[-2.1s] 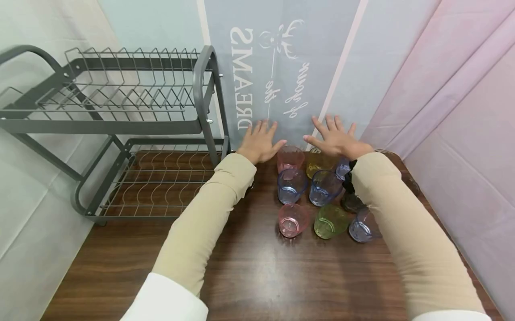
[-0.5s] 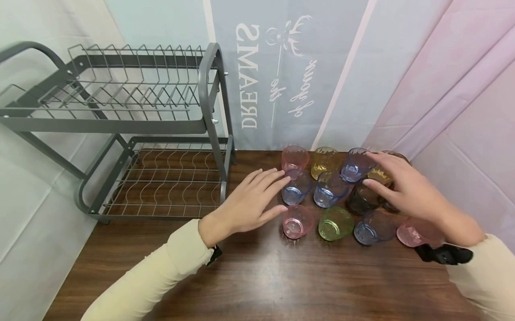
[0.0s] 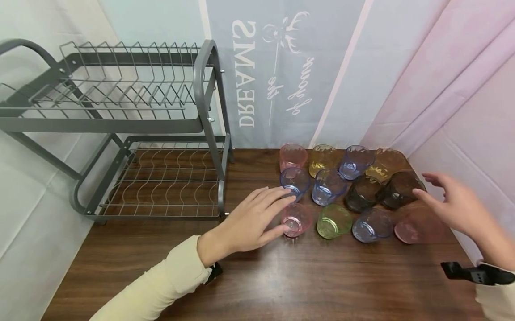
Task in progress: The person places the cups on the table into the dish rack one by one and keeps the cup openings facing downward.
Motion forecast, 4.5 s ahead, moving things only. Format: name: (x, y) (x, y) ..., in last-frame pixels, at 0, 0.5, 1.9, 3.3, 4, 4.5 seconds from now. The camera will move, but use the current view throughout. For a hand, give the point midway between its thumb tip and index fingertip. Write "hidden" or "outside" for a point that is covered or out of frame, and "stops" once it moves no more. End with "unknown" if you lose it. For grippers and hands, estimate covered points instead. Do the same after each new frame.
pink translucent cup: (418, 227) (418, 227) (418, 211) (347, 208) (340, 208) (334, 207)
left hand: (296, 214) (305, 222) (350, 205) (353, 210) (343, 215) (338, 214)
right hand: (427, 183) (438, 210) (438, 210) (355, 202) (353, 204) (352, 207)

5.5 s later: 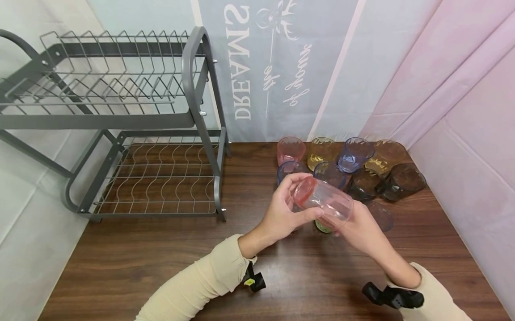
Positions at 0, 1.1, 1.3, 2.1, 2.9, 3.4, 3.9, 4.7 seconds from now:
pink translucent cup: (323, 199) (288, 202) (277, 202) (201, 195) (166, 166) (178, 149) (192, 137) (207, 134)
left hand: (321, 192) (297, 191) (285, 189) (201, 182) (161, 154) (176, 135) (203, 127) (216, 129)
right hand: (325, 207) (362, 204) (380, 200) (401, 204) (388, 214) stops

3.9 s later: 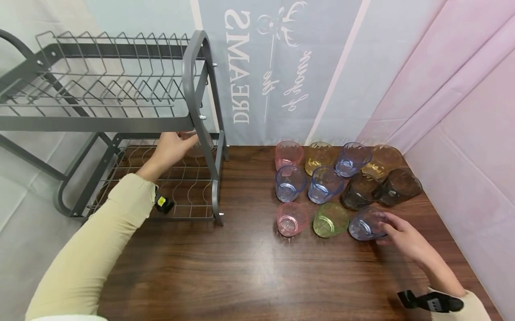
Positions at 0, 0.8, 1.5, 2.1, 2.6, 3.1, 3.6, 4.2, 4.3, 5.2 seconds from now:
pink translucent cup: (190, 140) (205, 136) stops
pale blue translucent cup: (369, 224) (369, 224) (369, 224) (369, 224) (369, 226) (374, 224) (380, 220) (379, 217) (378, 216) (357, 211)
left hand: (202, 129) (214, 132) (215, 132) (216, 134) (202, 131) (187, 142) (177, 161) (181, 189) (187, 193) (253, 188)
right hand: (383, 221) (383, 220) (383, 221) (384, 220) (385, 221) (388, 219) (395, 213) (395, 207) (393, 206) (372, 203)

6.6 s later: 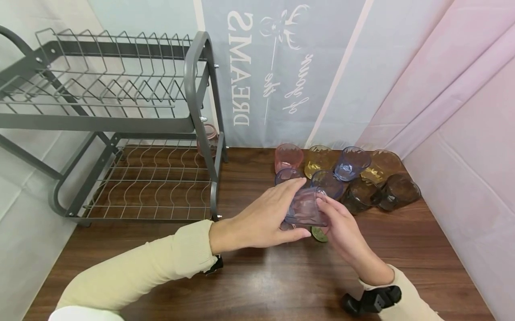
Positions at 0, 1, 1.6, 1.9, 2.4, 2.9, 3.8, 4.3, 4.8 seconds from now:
pale blue translucent cup: (306, 207) (300, 209) (300, 208) (297, 206) (297, 206) (296, 203) (282, 200) (263, 199) (227, 203)
left hand: (313, 207) (308, 209) (306, 211) (304, 209) (303, 209) (301, 205) (297, 200) (277, 200) (242, 202)
right hand: (317, 198) (308, 203) (313, 204) (318, 201) (314, 202) (312, 204) (317, 208) (342, 206) (353, 208)

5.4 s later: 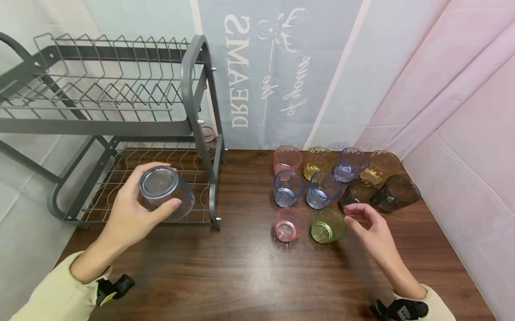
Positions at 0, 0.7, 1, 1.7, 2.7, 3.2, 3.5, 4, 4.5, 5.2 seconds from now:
pale blue translucent cup: (167, 192) (156, 155) (163, 151) (177, 148) (182, 145) stops
green translucent cup: (328, 226) (328, 226) (328, 226) (328, 226) (328, 226) (328, 226) (328, 226) (326, 227) (331, 225) (336, 218)
left hand: (175, 184) (158, 144) (168, 138) (180, 132) (184, 134) (183, 135) (183, 133) (176, 130) (165, 137) (156, 154)
right hand: (351, 215) (345, 218) (343, 219) (341, 220) (338, 220) (337, 220) (337, 220) (339, 219) (346, 215) (351, 209)

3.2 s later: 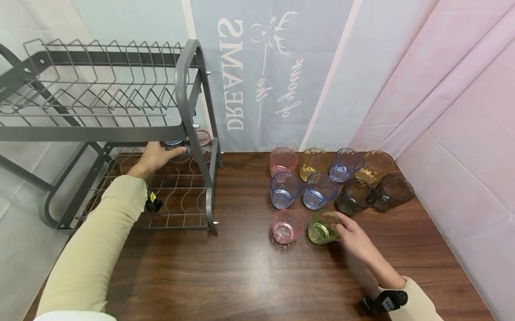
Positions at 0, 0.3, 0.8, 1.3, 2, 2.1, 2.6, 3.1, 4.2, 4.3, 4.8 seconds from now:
green translucent cup: (324, 227) (324, 227) (323, 227) (328, 225) (333, 218) (333, 217) (332, 215) (331, 214) (308, 208) (305, 208) (292, 210)
left hand: (178, 138) (178, 137) (171, 134) (160, 141) (151, 158) (152, 163) (157, 182) (185, 199) (272, 205) (278, 205) (299, 208)
right hand: (334, 220) (334, 220) (336, 219) (342, 215) (347, 209) (347, 208) (346, 207) (343, 203) (321, 200) (318, 200) (305, 201)

